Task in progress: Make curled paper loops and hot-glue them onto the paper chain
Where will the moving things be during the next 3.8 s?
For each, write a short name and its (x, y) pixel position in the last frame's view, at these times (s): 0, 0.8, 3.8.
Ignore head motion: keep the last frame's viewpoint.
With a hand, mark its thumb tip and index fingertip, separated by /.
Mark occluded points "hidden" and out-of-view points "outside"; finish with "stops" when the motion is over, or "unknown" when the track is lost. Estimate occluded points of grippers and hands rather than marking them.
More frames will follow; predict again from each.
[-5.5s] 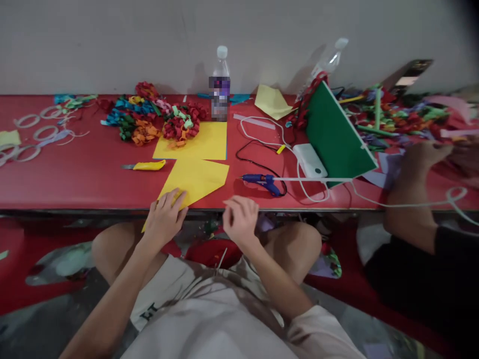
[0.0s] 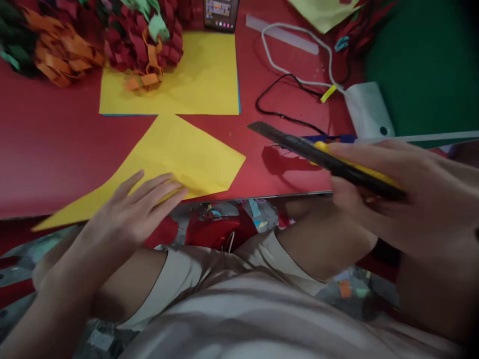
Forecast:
yellow utility knife: (333, 163) (270, 151) hidden
large angular yellow paper sheet: (171, 165) (183, 160) (199, 155)
left hand: (156, 208)/(194, 190) (140, 154)/(162, 154) (171, 182)/(184, 158)
right hand: (327, 179)/(333, 149) (282, 165)/(266, 144) unknown

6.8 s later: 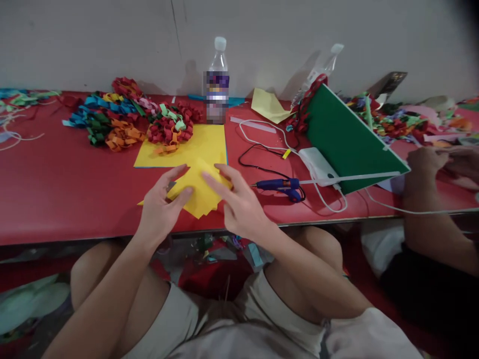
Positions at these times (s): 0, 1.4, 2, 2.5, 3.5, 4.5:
yellow utility knife: hidden hidden (198, 189) (198, 189) (214, 202) (203, 201)
small creased yellow paper piece: (199, 187) (205, 196) (206, 227) (174, 211) (166, 208) (165, 208)
right hand: (229, 197)/(206, 173) (222, 187)/(224, 198) (208, 219)/(208, 224) (218, 192)/(218, 191) (237, 206)/(228, 199) (212, 204)/(206, 195)

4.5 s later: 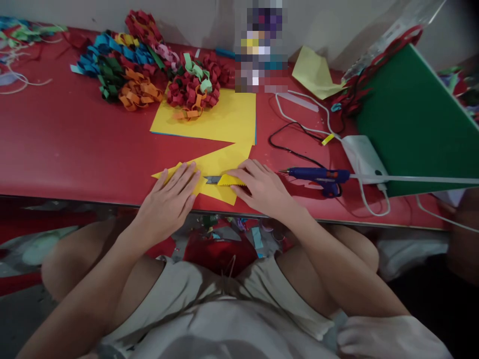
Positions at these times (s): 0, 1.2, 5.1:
yellow utility knife: (228, 181) (221, 184) (216, 160)
small creased yellow paper piece: (183, 182) (177, 184) (170, 187)
left hand: (193, 197)/(201, 173) (182, 197)/(199, 176) unknown

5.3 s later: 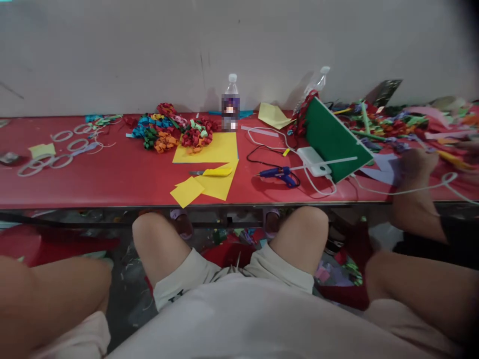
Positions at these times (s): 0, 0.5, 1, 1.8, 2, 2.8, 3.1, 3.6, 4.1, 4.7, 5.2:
small creased yellow paper piece: (187, 191) (187, 191) (193, 190) (202, 187) (215, 181) (219, 180) (228, 178) (230, 188) stops
small flat yellow paper piece: hidden hidden hidden (191, 184) (198, 176) (181, 178) (174, 179) stops

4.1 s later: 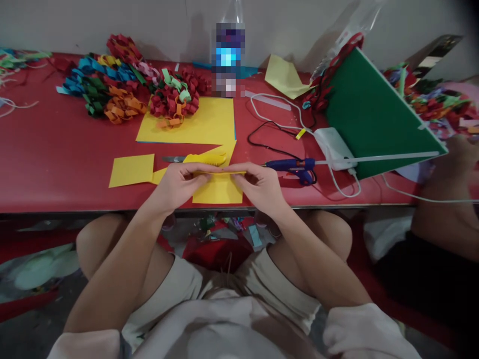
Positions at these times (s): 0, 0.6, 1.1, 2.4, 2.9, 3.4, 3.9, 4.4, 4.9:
small creased yellow paper piece: (219, 187) (219, 187) (219, 186) (220, 190) (220, 189) (225, 180) (221, 174) stops
left hand: (215, 176)/(219, 169) (220, 172)/(219, 168) (219, 172)/(218, 166) (222, 175)/(219, 176) (218, 172)/(221, 173) (226, 190)/(228, 182) (224, 172)/(214, 159) (224, 170)/(219, 169) (225, 170)/(220, 172)

